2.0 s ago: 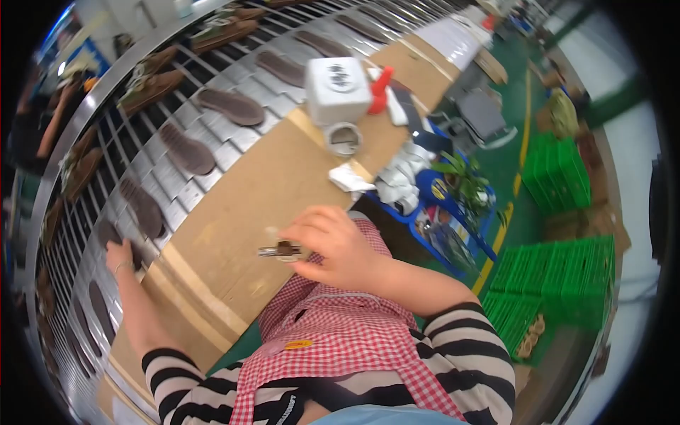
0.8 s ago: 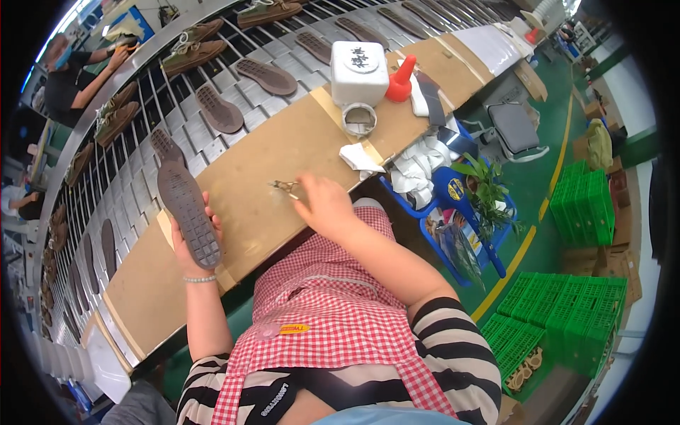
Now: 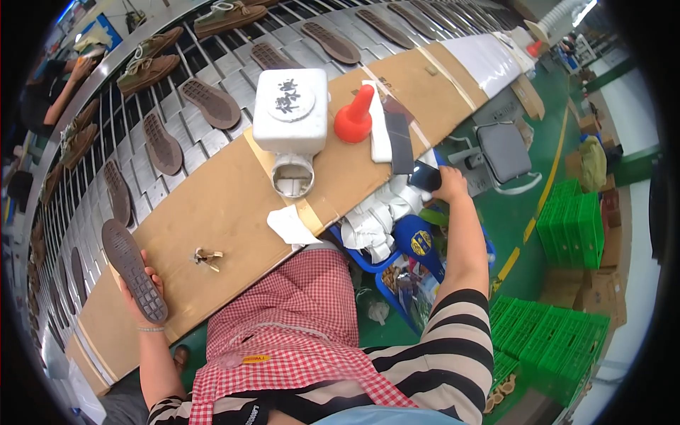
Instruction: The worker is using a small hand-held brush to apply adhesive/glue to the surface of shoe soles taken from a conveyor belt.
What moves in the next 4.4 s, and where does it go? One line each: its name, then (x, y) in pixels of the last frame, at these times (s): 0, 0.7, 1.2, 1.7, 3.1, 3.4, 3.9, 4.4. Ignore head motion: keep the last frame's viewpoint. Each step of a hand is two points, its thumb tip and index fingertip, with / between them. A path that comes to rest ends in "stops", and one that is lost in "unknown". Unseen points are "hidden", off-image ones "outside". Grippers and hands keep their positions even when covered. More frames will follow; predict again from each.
small metal clip glue brush: (206, 258) (206, 258) (206, 258) (206, 258) (285, 185) (303, 194) (145, 344) (156, 365)
brown rubber shoe sole: (134, 270) (131, 272) (131, 272) (141, 266) (164, 287) (177, 292) (191, 313) (186, 309)
smartphone: (424, 176) (428, 169) (429, 169) (403, 192) stops
left hand: (119, 275)/(134, 250) (120, 277)/(134, 254) (118, 277)/(132, 253) (128, 268)/(144, 248) (150, 290)/(166, 272) (164, 290)/(181, 272) (177, 311)/(202, 305) (172, 310)/(195, 300)
right hand: (435, 191)/(440, 165) (432, 192)/(444, 164) (429, 182)/(447, 166) (264, 264)/(264, 237) (312, 176)/(312, 154) (333, 189)/(339, 163) (202, 320)/(165, 319) (207, 348)/(174, 344)

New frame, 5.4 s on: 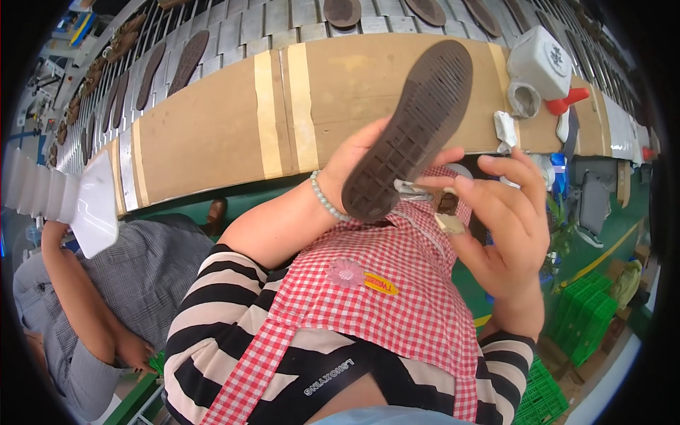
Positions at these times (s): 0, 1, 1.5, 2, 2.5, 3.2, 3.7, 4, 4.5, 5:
small metal clip glue brush: (433, 200) (446, 175) (509, 117) (541, 106) (548, 120) (399, 152) (384, 180) (393, 188) (430, 184) (442, 172)
brown rubber shoe sole: (410, 130) (410, 132) (410, 137) (337, 85) (364, 117) (409, 117) (414, 120) (416, 135) (411, 121) (418, 127)
left hand: (399, 115)/(443, 119) (394, 118)/(442, 122) (398, 123)/(445, 130) (301, 57)/(333, 41) (332, 88)/(382, 91) (381, 101)/(427, 97) (390, 104)/(432, 104) (395, 111)/(438, 113) (386, 92)/(440, 93) (391, 99)/(443, 101)
right hand: (454, 221)/(461, 189) (451, 201)/(478, 170) (514, 141)/(533, 115) (541, 114)/(551, 100) (548, 127)/(558, 113) (434, 174)/(430, 138) (425, 195)/(410, 165) (428, 216)/(411, 202) (442, 211)/(466, 176) (458, 197)/(475, 165)

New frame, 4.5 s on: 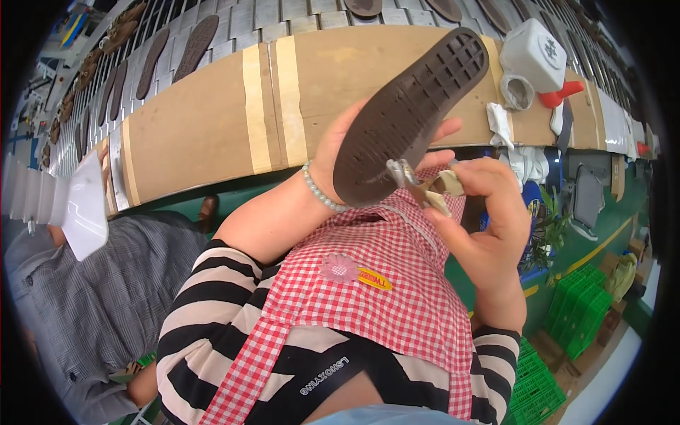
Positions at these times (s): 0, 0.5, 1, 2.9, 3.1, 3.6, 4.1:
small metal clip glue brush: (423, 185) (434, 173) (480, 131) (440, 151) (474, 153) (487, 155) (497, 131)
brown rubber shoe sole: (406, 117) (414, 123) (416, 130) outside stops
brown rubber shoe sole: (195, 47) (195, 47) (195, 47) outside outside (387, 95) (437, 89)
left hand: (380, 89)/(435, 90) (385, 96)/(438, 99) (398, 109)/(452, 108) (179, 10)/(166, 2) outside (351, 76)/(395, 99) (430, 56)/(456, 75)
right hand: (435, 209)/(460, 176) (451, 196)/(469, 165) (489, 161)/(511, 129) (446, 179)/(469, 145) (475, 175)/(501, 142) (488, 166)/(509, 146) (505, 148)/(528, 131)

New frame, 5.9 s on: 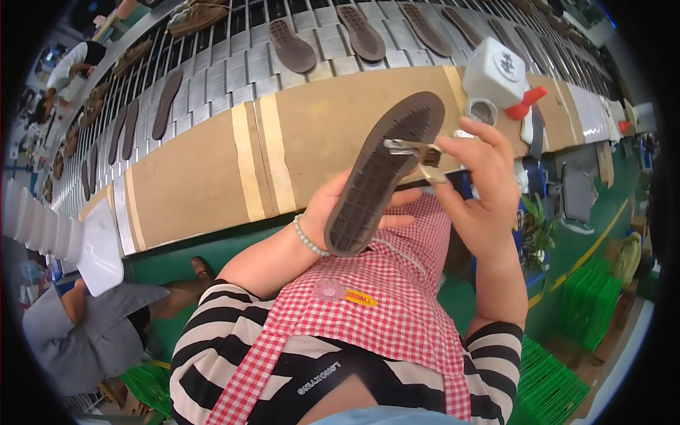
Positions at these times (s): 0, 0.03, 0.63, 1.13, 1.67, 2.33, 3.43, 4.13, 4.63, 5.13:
small metal clip glue brush: (416, 154) (412, 154) (367, 213) (377, 222) (387, 223) (423, 179) (499, 116) (503, 131) (410, 171) (361, 211)
brown rubber shoe sole: (382, 173) (384, 174) (383, 168) (391, 177) (384, 158) (391, 166) (313, 118) (334, 147) (382, 146) (388, 153)
left hand: (359, 160)/(400, 155) (362, 160)/(402, 157) (363, 161)/(402, 161) (372, 165)/(406, 166) (362, 144)/(403, 142) (370, 156)/(411, 156) (276, 97)/(302, 82) (302, 137)/(349, 132) (359, 131)/(396, 126) (371, 143)/(409, 142)
right hand: (451, 179)/(451, 142) (443, 176)/(440, 140) (398, 227)/(384, 200) (413, 243)/(391, 233) (401, 241)/(411, 205) (431, 202)/(444, 171) (504, 123)/(513, 107) (508, 136)/(516, 125) (432, 192)/(434, 159) (391, 223)/(374, 200)

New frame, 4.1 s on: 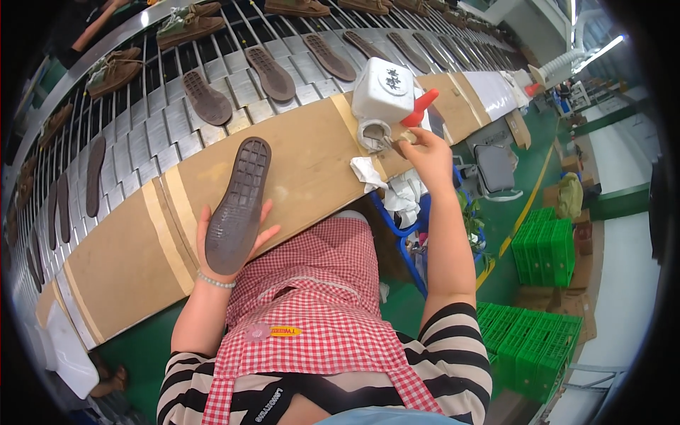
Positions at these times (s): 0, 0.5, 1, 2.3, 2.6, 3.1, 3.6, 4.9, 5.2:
small metal clip glue brush: (396, 141) (302, 211) (269, 260) (296, 251) (311, 230) (319, 211) (298, 250) (306, 226) (401, 166)
brown rubber shoe sole: (237, 205) (273, 194) (277, 200) (272, 199) (278, 202) (279, 205) (272, 199) (163, 127) (163, 127)
brown rubber shoe sole: (95, 175) (95, 175) (95, 175) (95, 175) (95, 175) (95, 175) (95, 175) (95, 175) (97, 149)
left hand: (207, 203)/(247, 188) (254, 185)/(286, 171) (266, 193)/(299, 183) (253, 187)/(292, 174) (258, 192)/(298, 179) (264, 199)/(298, 187) (252, 195)/(291, 179) (136, 131)/(135, 124) (100, 166)/(85, 162)
right hand: (402, 145)/(409, 132) (330, 223)/(318, 194) (301, 263)/(275, 247) (310, 266)/(313, 233) (325, 247)/(327, 217) (341, 220)/(345, 188) (320, 257)/(317, 229) (326, 235)/(324, 206) (405, 178)/(414, 155)

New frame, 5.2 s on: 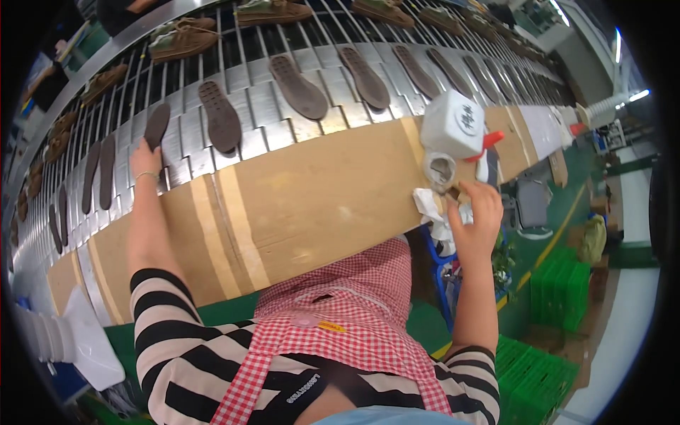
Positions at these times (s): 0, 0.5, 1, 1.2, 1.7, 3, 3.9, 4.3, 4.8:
small metal clip glue brush: (450, 192) (448, 168) (451, 182) (470, 176) (352, 218) (349, 264) (384, 220) (406, 195) (444, 167)
brown rubber shoe sole: (155, 129) (150, 149) (264, 193) (296, 196) (333, 215) (329, 207) (334, 219) (333, 229) (258, 186)
left hand: (155, 146)/(140, 139) (139, 159)/(163, 130) (245, 196)/(281, 186) (278, 197)/(311, 187) (313, 216)/(348, 216) (313, 206)/(349, 197) (320, 220)/(356, 215) (319, 225)/(359, 226) (234, 170)/(259, 150)
right hand: (453, 204)/(464, 183) (449, 176)/(456, 159) (454, 184)/(463, 174) (471, 188)/(478, 171) (382, 231)/(371, 206) (357, 286)/(369, 254) (393, 240)/(404, 213) (416, 210)/(426, 185) (448, 174)/(455, 157)

